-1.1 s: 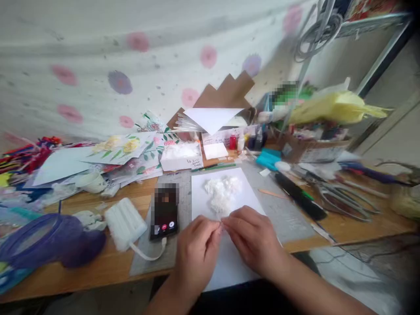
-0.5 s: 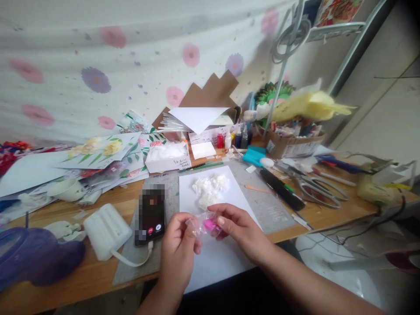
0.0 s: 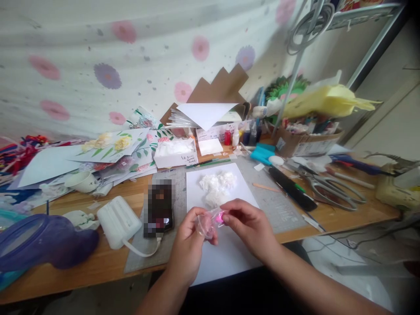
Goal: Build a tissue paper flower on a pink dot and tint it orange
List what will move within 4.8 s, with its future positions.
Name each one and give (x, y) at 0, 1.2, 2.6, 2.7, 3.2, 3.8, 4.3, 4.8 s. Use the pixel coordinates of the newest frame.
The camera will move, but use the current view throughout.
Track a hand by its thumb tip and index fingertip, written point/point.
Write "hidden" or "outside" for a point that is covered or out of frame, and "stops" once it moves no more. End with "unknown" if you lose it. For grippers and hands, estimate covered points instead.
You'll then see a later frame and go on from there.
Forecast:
pink clay piece: (220, 217) (214, 222) (216, 227) (214, 226) (213, 224) (214, 228) (214, 231) (212, 225)
clear plastic wrapper: (208, 223) (204, 229) (205, 236) (204, 236) (202, 233) (201, 237) (203, 237) (202, 233)
left hand: (208, 216)/(210, 220) (209, 220)/(212, 227) (214, 228)/(213, 230) (214, 229)/(213, 232) (208, 223)/(212, 220) (210, 229)/(213, 226) (218, 232)/(212, 233) (211, 223)/(208, 224)
right hand: (223, 218)/(222, 210) (223, 219)/(220, 214) (218, 231)/(213, 224) (219, 229)/(212, 226) (222, 226)/(222, 215) (228, 225)/(225, 224) (221, 233)/(217, 230) (231, 222)/(226, 214)

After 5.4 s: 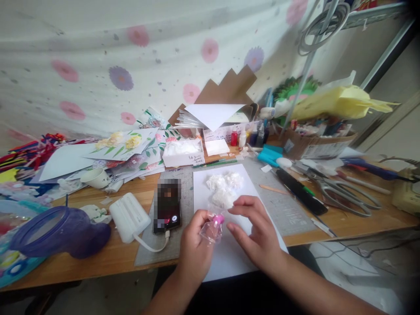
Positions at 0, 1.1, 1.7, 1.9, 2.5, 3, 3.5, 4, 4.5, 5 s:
pink clay piece: (217, 220) (228, 218) (221, 220) (225, 226) (226, 231) (247, 206) (249, 202) (236, 212) (220, 225) (199, 241)
clear plastic wrapper: (211, 230) (227, 221) (233, 217) (228, 217) (228, 222) (201, 219) (141, 188) stops
left hand: (219, 220)/(217, 224) (228, 229)/(223, 205) (220, 219)/(220, 219) (221, 222)/(225, 227) (221, 225)/(221, 231) (200, 217)/(202, 224) (135, 197)/(114, 182) (184, 204)/(209, 187) (175, 204)/(201, 187) (168, 208)/(196, 187)
right hand: (229, 227)/(228, 216) (243, 217)/(244, 224) (242, 222)/(234, 223) (240, 221)/(225, 220) (233, 230)/(225, 229) (252, 207)/(252, 207) (252, 204)/(253, 197) (222, 256)/(207, 236) (213, 306)/(198, 242) (212, 303)/(197, 243)

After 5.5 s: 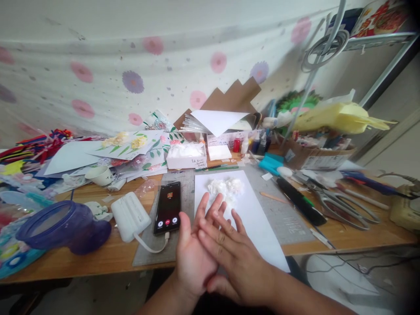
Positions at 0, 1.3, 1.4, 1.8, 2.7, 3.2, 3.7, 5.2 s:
pink clay piece: hidden (233, 235) (253, 215) (292, 229) (275, 211) (256, 197) (239, 211) hidden
white paper sheet: (234, 216) (234, 216) (234, 216) (233, 215) (233, 197) (232, 186) (234, 195) (234, 195)
pile of white tissue petals: (225, 191) (225, 191) (225, 191) (226, 191) (225, 169) (226, 170) (230, 177) (230, 177)
left hand: (176, 207)/(203, 190) (175, 212)/(203, 193) (201, 243)/(214, 211) (193, 274)/(215, 260) (205, 253)/(225, 248) (220, 254)/(225, 231) (218, 258)/(226, 242) (218, 253)/(224, 241)
right hand: (208, 300)/(200, 240) (236, 239)/(232, 228) (257, 221)/(254, 207) (298, 233)/(290, 224) (275, 213)/(271, 209) (257, 201)/(252, 196) (246, 216)/(236, 211) (243, 237)/(236, 212)

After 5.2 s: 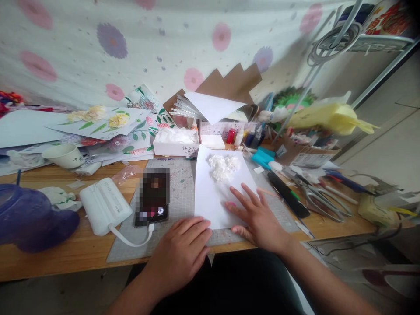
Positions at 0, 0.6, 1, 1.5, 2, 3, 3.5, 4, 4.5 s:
right hand: (233, 229)/(227, 204) (239, 219)/(231, 208) (236, 222)/(230, 203) (235, 230)/(228, 209) (241, 219)/(232, 211) (236, 228)/(229, 211) (235, 225)/(230, 205) (239, 224)/(232, 210) (237, 230)/(230, 211)

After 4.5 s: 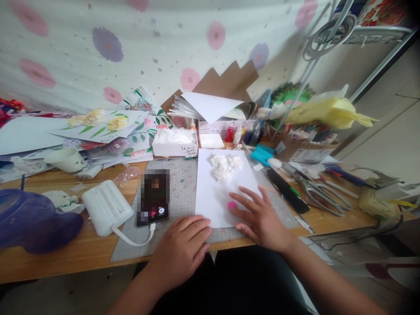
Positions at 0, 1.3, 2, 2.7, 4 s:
pink clay piece: (232, 206) (236, 213) stops
white paper sheet: (226, 186) (229, 186) (232, 197) (234, 197) (220, 193)
pile of white tissue petals: (225, 166) (227, 166) (229, 173) (230, 174) (212, 172)
left hand: (207, 242)/(215, 232) (203, 243)/(214, 233) (203, 187)/(204, 175) (207, 178)/(207, 172) (208, 246)/(216, 238)
right hand: (237, 227)/(229, 209) (250, 221)/(244, 208) (267, 242)/(260, 219) (266, 240)/(265, 218) (264, 232)/(258, 221)

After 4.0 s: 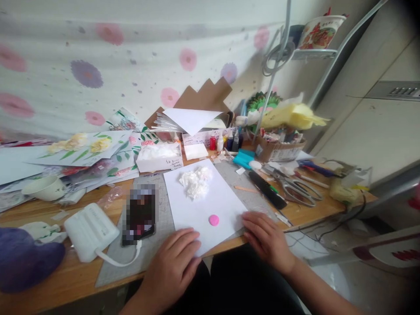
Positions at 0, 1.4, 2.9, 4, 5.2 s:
thin wooden stick: (245, 189) (245, 189) (245, 189) (238, 187) (229, 171)
left hand: (195, 256)/(202, 246) (197, 257)/(205, 245) (197, 255)/(205, 244) (193, 257)/(202, 245) (160, 153)/(161, 149)
right hand: (248, 234)/(242, 223) (216, 245)/(211, 217) (212, 247)/(210, 216) (249, 191)/(242, 190) (226, 169)/(227, 171)

